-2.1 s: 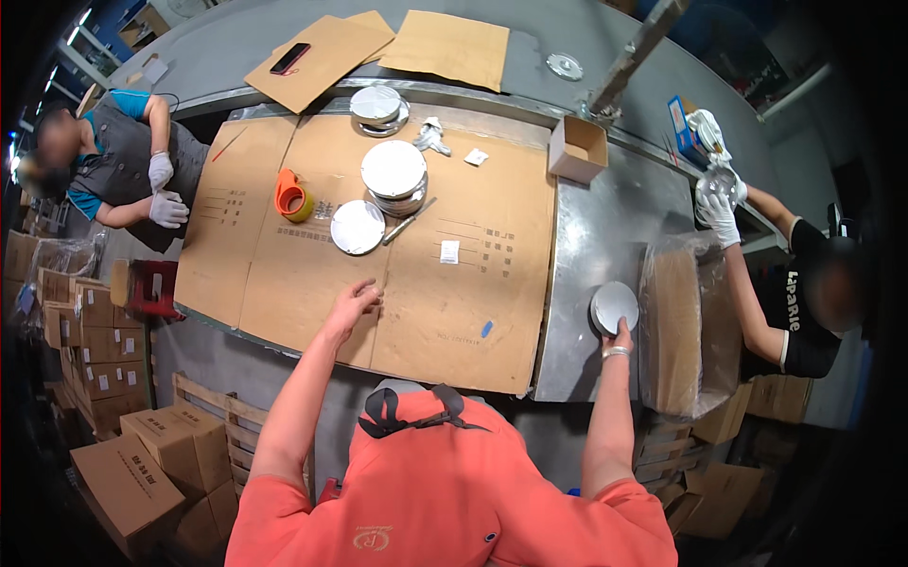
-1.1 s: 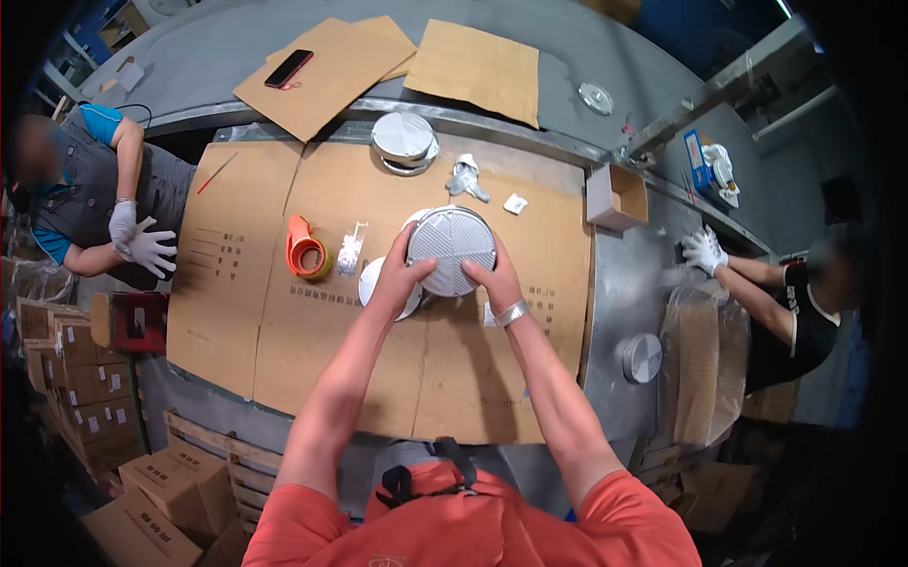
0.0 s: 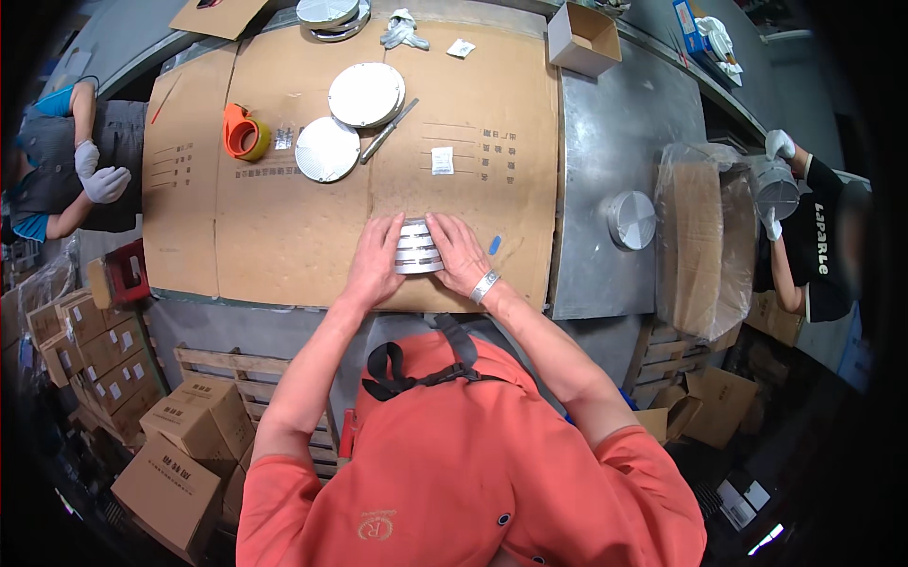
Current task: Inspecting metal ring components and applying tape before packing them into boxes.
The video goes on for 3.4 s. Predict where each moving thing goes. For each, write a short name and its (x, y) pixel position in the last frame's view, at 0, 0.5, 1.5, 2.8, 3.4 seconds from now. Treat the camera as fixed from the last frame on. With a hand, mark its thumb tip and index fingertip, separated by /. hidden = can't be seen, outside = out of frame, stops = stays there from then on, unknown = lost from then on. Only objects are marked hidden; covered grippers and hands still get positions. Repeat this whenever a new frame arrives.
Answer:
stack of four metal discs: (417, 247) (388, 246) (419, 264) (481, 301) (437, 245)
left hand: (402, 265)/(402, 214) (381, 268)/(354, 223) (389, 277)/(433, 241) (457, 333)/(462, 238) (417, 261)/(425, 215)
right hand: (436, 261)/(430, 214) (421, 255)/(416, 203) (419, 303)/(447, 224) (489, 325)/(562, 270) (512, 249)/(530, 219)

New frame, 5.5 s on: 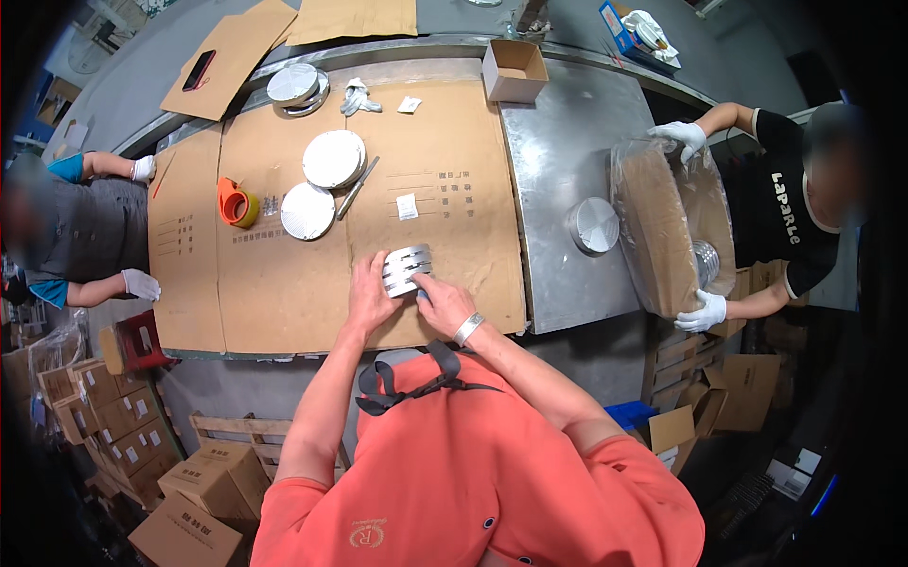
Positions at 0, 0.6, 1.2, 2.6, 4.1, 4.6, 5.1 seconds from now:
stack of four metal discs: (406, 269) (468, 247) (630, 254) (498, 286) (446, 276) stops
small blue scraper: hidden (455, 290) (604, 295) (537, 236) (493, 268) hidden hidden
left hand: (400, 293)/(384, 250) (449, 271)/(429, 219) (596, 272)/(599, 225) (447, 272)/(485, 286) (432, 300)/(424, 251) (431, 301)/(426, 255) (430, 301)/(432, 256)
right hand: (421, 295)/(420, 273) (455, 294)/(465, 250) (598, 296)/(620, 265) (533, 242)/(532, 230) (495, 274)/(494, 267) (457, 281)/(460, 277) (452, 282)/(457, 280)

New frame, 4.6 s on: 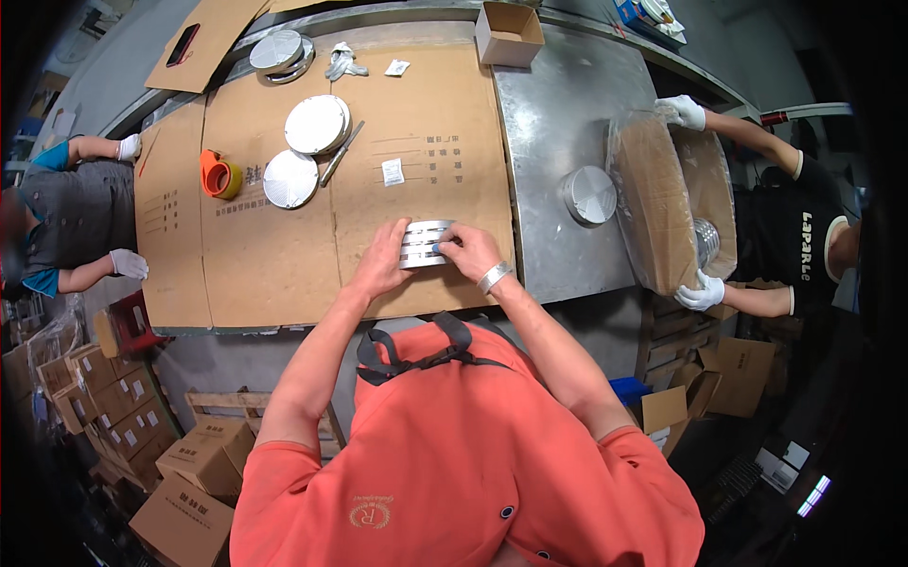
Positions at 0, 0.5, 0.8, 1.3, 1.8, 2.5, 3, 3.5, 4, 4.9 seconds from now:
stack of four metal discs: (424, 244) (429, 246) (428, 243) (428, 243) (434, 246) (456, 246) (554, 205) (587, 198) (598, 193) (598, 193)
small blue scraper: hidden hidden hidden hidden hidden hidden hidden hidden (495, 274) (458, 298)
left hand: (414, 269)/(409, 220) (414, 268)/(415, 220) (412, 268)/(413, 220) (413, 267)/(410, 220) (415, 269)/(415, 222) (414, 254)/(425, 211) (530, 194)/(518, 195) (578, 180)/(552, 180) (430, 171)/(424, 160) (320, 118)/(323, 118)
right hand: (442, 247)/(446, 243) (437, 249)/(442, 246) (437, 244)/(441, 241) (432, 245)/(438, 242) (470, 247)/(477, 248) (457, 283)/(454, 248) (535, 299)/(541, 284) (512, 313)/(519, 296) (481, 276)/(486, 260) (463, 295)/(473, 287)

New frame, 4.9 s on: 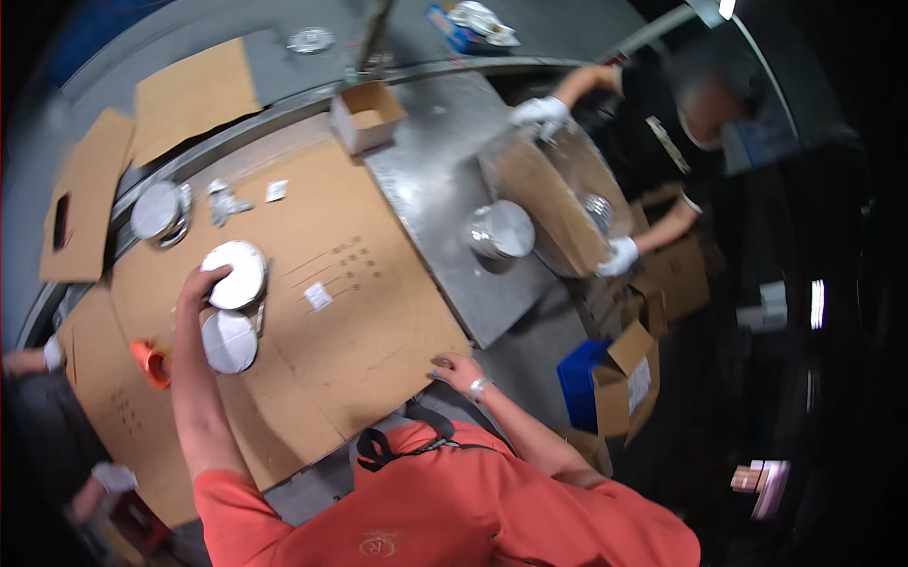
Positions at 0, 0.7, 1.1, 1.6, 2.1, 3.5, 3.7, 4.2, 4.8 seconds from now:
stack of three metal discs: (234, 275) (234, 281) (340, 335) (364, 353) (381, 363) (399, 354) (388, 360) stops
small blue scraper: (431, 374) (416, 316) (430, 304) (430, 304) (430, 304) (430, 304) (430, 307) (421, 306) (399, 361)
left hand: (229, 267)/(229, 264) (227, 279)/(210, 273) (325, 343)/(303, 320) (367, 371)/(322, 347) (367, 384)/(339, 353) (387, 373)/(382, 347) (372, 374)/(368, 351) (377, 372)/(370, 343) (382, 366)/(376, 344)
right hand: (434, 370)/(436, 358) (413, 317)/(413, 310) (386, 330)/(377, 299) (393, 357)/(376, 310) (402, 357)/(389, 320) (408, 350)/(396, 323) (431, 315)/(425, 296) (420, 307)/(423, 302) (401, 355)/(399, 352)

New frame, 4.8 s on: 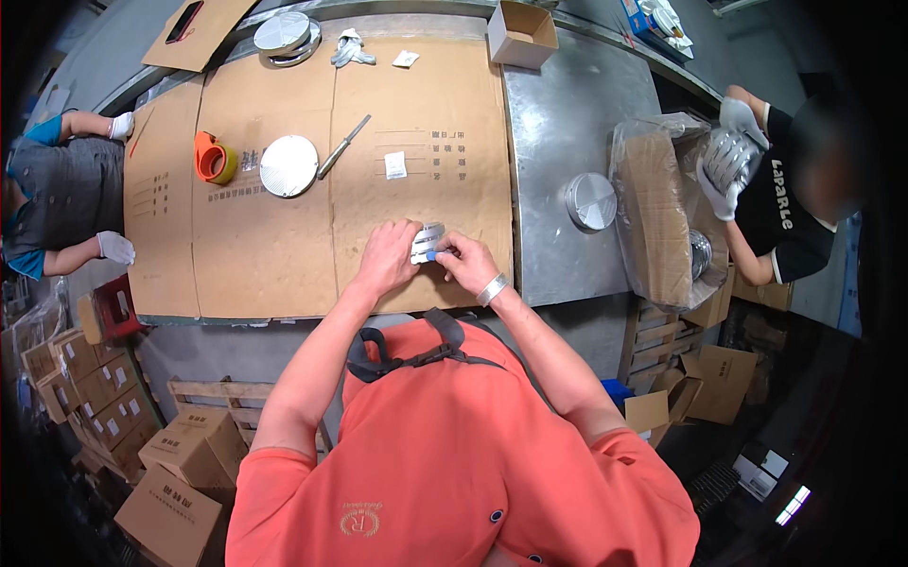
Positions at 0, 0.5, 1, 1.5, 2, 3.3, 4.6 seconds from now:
stack of three metal discs: (427, 242) (427, 242) (423, 242) (424, 238) (423, 240) (419, 226) (459, 198)
left hand: (415, 256)/(420, 230) (414, 259)/(421, 229) (412, 258)/(416, 227) (414, 253)/(419, 224) (413, 257)/(419, 228) (406, 242)/(407, 216) (419, 200)/(409, 168)
right hand: (438, 254)/(439, 251) (429, 256)/(435, 251) (436, 251)/(442, 248) (431, 250)/(435, 245) (429, 250)/(434, 247) (448, 228)/(445, 222) (508, 237)/(524, 185)

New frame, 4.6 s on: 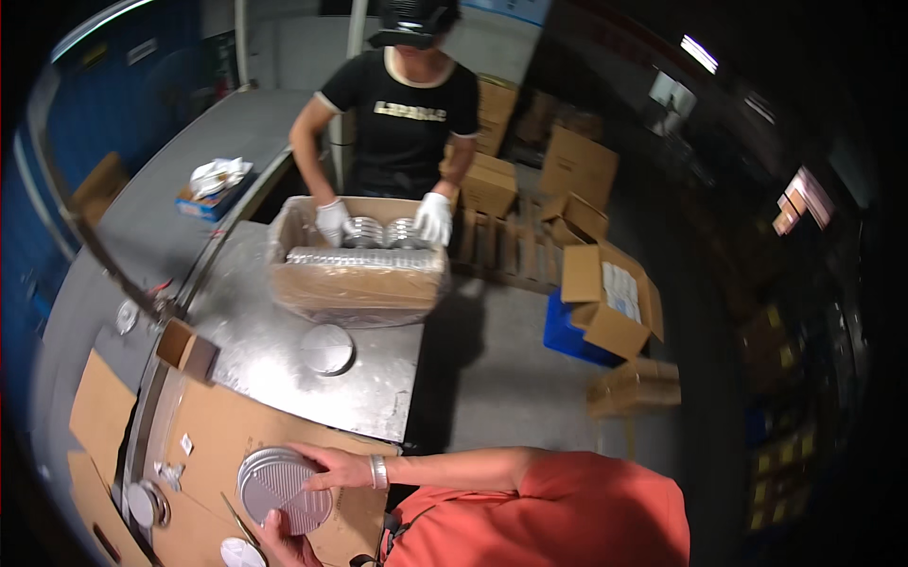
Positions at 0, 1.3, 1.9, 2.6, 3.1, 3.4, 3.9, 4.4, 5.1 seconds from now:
stack of three metal discs: (284, 490) (316, 483) (361, 412) (364, 239) (364, 222) hidden hidden hidden hidden
single ribbed metal disc: (243, 554) (243, 554) (243, 554) (243, 554) (243, 554) (240, 565) (243, 552) outside (325, 451)
left hand: (281, 514)/(263, 500) (294, 496)/(311, 476) (347, 431)/(397, 432) (326, 502)/(333, 502) (289, 536)/(281, 538) (253, 552)/(226, 562) (256, 536)/(236, 540) outside (339, 481)/(309, 463)
right hand: (305, 486)/(281, 445) (317, 452)/(272, 428) (363, 395)/(346, 377) (371, 230)/(358, 235) (372, 206)/(357, 211) (325, 278)/(324, 286) (301, 458)/(289, 444) (292, 503)/(294, 494) (362, 429)/(344, 416)

